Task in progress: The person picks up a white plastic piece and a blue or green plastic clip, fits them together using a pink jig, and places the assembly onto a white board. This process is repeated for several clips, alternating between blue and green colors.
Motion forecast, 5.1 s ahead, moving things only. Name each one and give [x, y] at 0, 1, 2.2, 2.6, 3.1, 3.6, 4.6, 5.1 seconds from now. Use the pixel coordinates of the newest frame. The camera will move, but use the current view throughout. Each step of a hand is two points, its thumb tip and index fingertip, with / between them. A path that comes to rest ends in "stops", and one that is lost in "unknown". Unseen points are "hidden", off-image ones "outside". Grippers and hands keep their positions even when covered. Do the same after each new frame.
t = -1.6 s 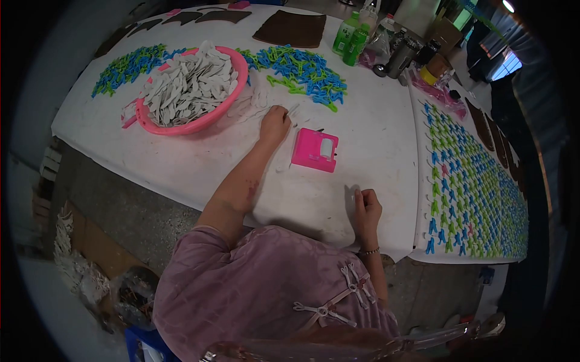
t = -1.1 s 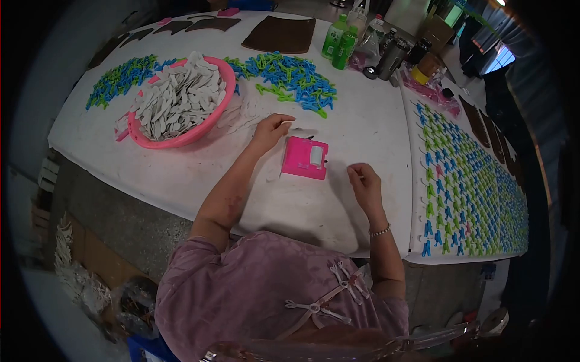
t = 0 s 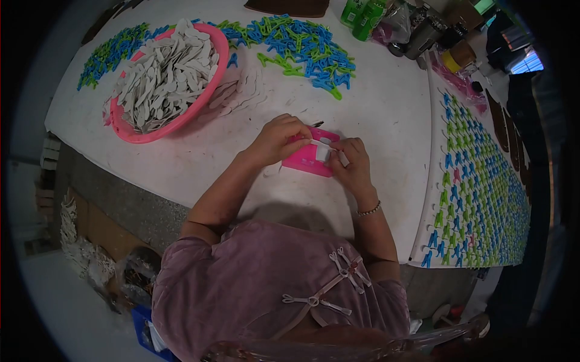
flat white piece: [322, 145] [337, 144] [340, 153] [311, 127] [296, 122] [298, 128] [370, 88] [418, 80]
green plastic clip: [334, 93] [334, 93] [334, 93] [334, 93] [345, 105] [341, 132] [376, 96] [421, 85]
left hand: [306, 142]/[305, 137] [324, 152]/[322, 147] [325, 155]/[330, 143] [310, 137]/[307, 120] [298, 131]/[293, 115] [300, 137]/[300, 117] [300, 127]/[300, 107] [285, 112]/[285, 105]
right hand: [335, 154]/[334, 146] [332, 153]/[337, 134] [351, 157]/[351, 141] [344, 113]/[343, 97] [339, 106]/[342, 98] [348, 142]/[352, 130] [381, 107]/[379, 106] [420, 87]/[417, 86]

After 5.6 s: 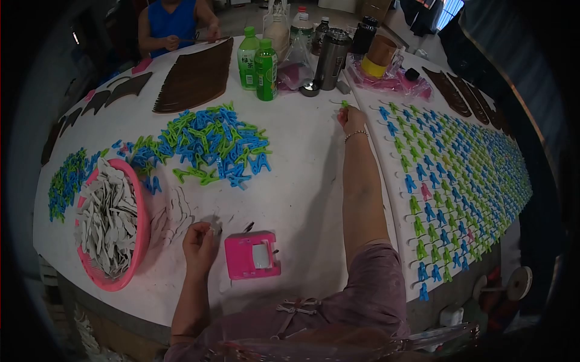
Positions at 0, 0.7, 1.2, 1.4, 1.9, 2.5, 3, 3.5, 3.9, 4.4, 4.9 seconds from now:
flat white piece: hidden hidden hidden [175, 227] [242, 264] [241, 266] [259, 264] [259, 257] [246, 267] [260, 263] [261, 265]
left hand: [210, 231]/[208, 225] [214, 232]/[212, 227] [174, 234]/[171, 229] [177, 232]/[176, 228] [234, 264]/[236, 255] [230, 267]/[227, 263] [246, 264]/[244, 260] [256, 264]/[252, 259] [243, 271]/[239, 260] [250, 265]/[247, 256] [262, 263]/[258, 251]
right hand: [347, 105]/[343, 106] [299, 180]/[301, 170] [297, 215]/[297, 202] [298, 215]/[297, 204] [265, 260]/[259, 254] [263, 263]/[258, 259] [282, 256]/[276, 254] [266, 262]/[260, 244] [262, 261]/[253, 250] [277, 260]/[271, 250] [270, 266]/[257, 253]

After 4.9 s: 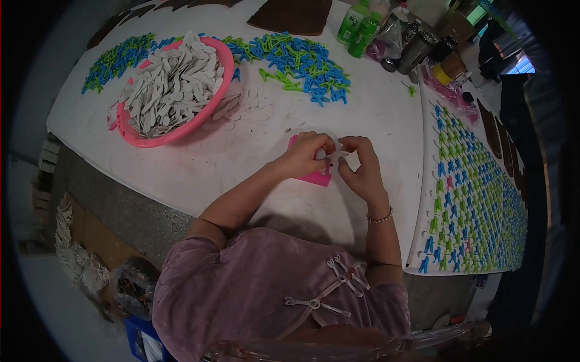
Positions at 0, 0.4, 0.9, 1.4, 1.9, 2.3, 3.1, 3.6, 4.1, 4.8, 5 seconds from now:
flat white piece: [337, 155] [311, 137] [302, 135] [308, 142] [376, 100] [406, 103] [407, 97] stops
blue plastic clip: hidden [343, 99] [343, 112] [319, 150] [381, 107] [412, 109] [412, 103] stops
flat white piece: hidden hidden hidden hidden hidden hidden hidden [258, 99] [318, 148] [322, 158] [327, 159]
left hand: [328, 162]/[331, 149] [309, 148]/[307, 132] [302, 145]/[298, 130] [304, 157]/[306, 137] [282, 127]/[278, 110] [267, 118]/[263, 102] [254, 109]/[251, 103] [255, 101]/[253, 97] [302, 139]/[303, 135] [307, 155]/[307, 150] [311, 157]/[309, 152]
right hand: [343, 159]/[343, 140] [337, 110]/[350, 102] [348, 120]/[350, 114] [328, 159]/[336, 150] [387, 116]/[382, 119] [413, 111]/[409, 111] [406, 104]/[400, 107] [368, 137]/[366, 138] [332, 158]/[331, 150] [337, 168]/[337, 162] [344, 165]/[343, 159]

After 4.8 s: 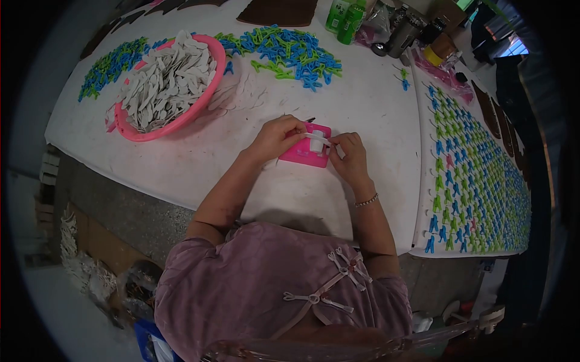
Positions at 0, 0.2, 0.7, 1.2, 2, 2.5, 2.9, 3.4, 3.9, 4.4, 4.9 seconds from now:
flat white piece: [317, 138] [323, 139] [328, 129] [314, 132] [331, 136] [298, 109] [288, 105] [296, 114] [297, 112] [398, 99] [403, 91]
blue plastic clip: hidden hidden hidden hidden hidden [310, 83] [312, 82] [312, 124] [308, 122] [405, 104] [409, 96]
left hand: [302, 136]/[302, 131] [306, 138]/[303, 133] [317, 140]/[313, 137] [307, 135]/[308, 123] [319, 139]/[319, 130] [303, 124]/[297, 109] [293, 118]/[289, 102] [297, 131]/[299, 112] [297, 134]/[300, 115] [280, 102]/[277, 96] [280, 103]/[278, 99]
right hand: [333, 147]/[332, 141] [339, 144]/[338, 138] [328, 137]/[332, 120] [322, 142]/[323, 129] [344, 141]/[343, 126] [325, 102]/[329, 98] [319, 88]/[321, 88] [324, 131]/[331, 126] [319, 134]/[324, 126] [406, 107]/[401, 108] [410, 98]/[406, 99]

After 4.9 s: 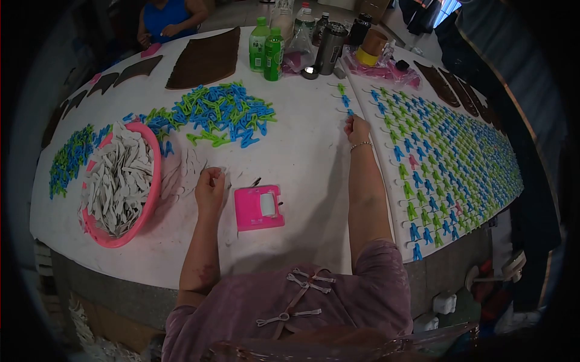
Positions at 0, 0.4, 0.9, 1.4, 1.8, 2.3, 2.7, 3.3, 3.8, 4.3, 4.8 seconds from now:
flat white piece: hidden hidden hidden [193, 186] [245, 194] [259, 202] [257, 203] [270, 202] [268, 194] [260, 202] [269, 204]
left hand: [222, 175]/[219, 172] [222, 175]/[219, 172] [189, 166]/[182, 160] [189, 188]/[189, 188] [230, 196]/[233, 187] [248, 199]/[250, 195] [244, 206]/[244, 201] [256, 207]/[253, 205] [262, 206]/[258, 202] [253, 208]/[250, 196] [258, 209]/[255, 200]
right hand: [353, 114]/[350, 117] [352, 113]/[348, 118] [324, 148]/[323, 150] [317, 154]/[316, 156] [270, 192]/[266, 185] [272, 204]/[268, 198] [271, 204]/[267, 199] [286, 201]/[281, 196] [270, 202]/[266, 184] [272, 204]/[266, 191] [283, 205]/[276, 192]

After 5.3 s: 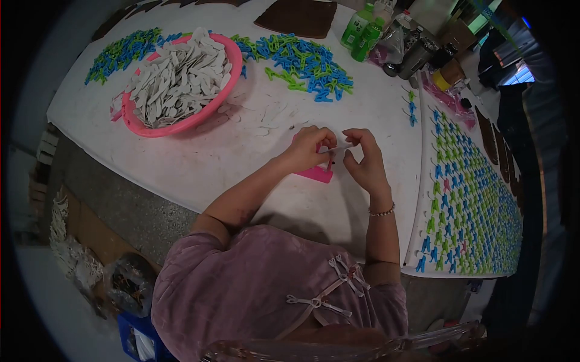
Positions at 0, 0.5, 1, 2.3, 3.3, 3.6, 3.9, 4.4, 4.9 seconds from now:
flat white piece: [340, 148] [301, 123] [302, 128] [411, 134] stops
blue plastic clip: [323, 96] [324, 98] [331, 135] [415, 139] stops
flat white piece: hidden hidden hidden hidden hidden [264, 115] [261, 104] [309, 124] [325, 145]
left hand: [330, 156]/[332, 146] [308, 135]/[302, 118] [306, 142]/[307, 125] [273, 127]/[268, 115] [265, 117]/[257, 111] [266, 117]/[260, 109] [261, 101]/[257, 95] [297, 117]/[300, 108] [320, 137]/[321, 133]
right hand: [349, 151]/[347, 133] [330, 106]/[333, 100] [344, 144]/[350, 140] [414, 142]/[410, 143] [415, 135]/[409, 138] [391, 137]/[389, 140] [366, 135]/[367, 135] [321, 142]/[323, 134] [332, 156]/[332, 146]

